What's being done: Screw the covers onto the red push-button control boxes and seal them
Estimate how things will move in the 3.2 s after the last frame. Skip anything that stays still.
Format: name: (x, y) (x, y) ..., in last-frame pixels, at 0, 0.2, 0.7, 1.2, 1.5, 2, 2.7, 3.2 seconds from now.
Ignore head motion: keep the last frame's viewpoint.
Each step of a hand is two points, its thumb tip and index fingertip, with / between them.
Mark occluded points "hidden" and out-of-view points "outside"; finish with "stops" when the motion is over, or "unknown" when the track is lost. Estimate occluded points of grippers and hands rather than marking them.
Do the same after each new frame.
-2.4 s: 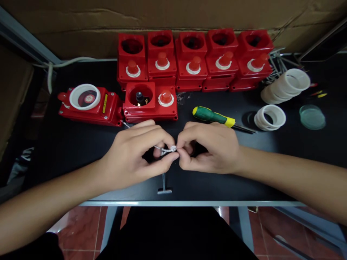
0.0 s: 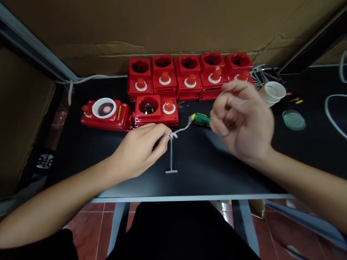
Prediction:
white cord: (173, 134) (174, 142) (179, 145) (185, 143) (178, 152) (178, 154) (177, 150) (180, 154)
metal T-shaped tool: (171, 157) (171, 157) (177, 166) (248, 94) outside (277, 59) hidden hidden
left hand: (166, 136)/(169, 142) (168, 141)/(170, 147) (174, 148)/(173, 156) (174, 149)/(173, 156) (173, 151)/(174, 157) (173, 150)/(173, 157) (173, 150)/(173, 155) (177, 153)/(176, 157)
right hand: (221, 101)/(225, 96) (194, 132)/(196, 138) (170, 162)/(173, 169) (247, 97)/(222, 119) (334, 15)/(328, 23) (292, 55)/(281, 56) (310, 46)/(284, 60) (189, 151)/(186, 137)

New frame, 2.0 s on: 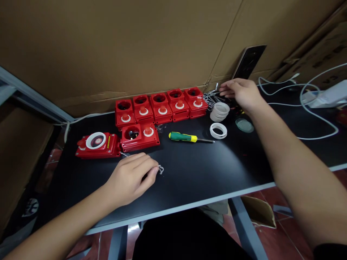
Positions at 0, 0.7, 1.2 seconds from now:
right hand: (227, 86)/(220, 88) (234, 81)/(224, 89) (168, 164)/(166, 153)

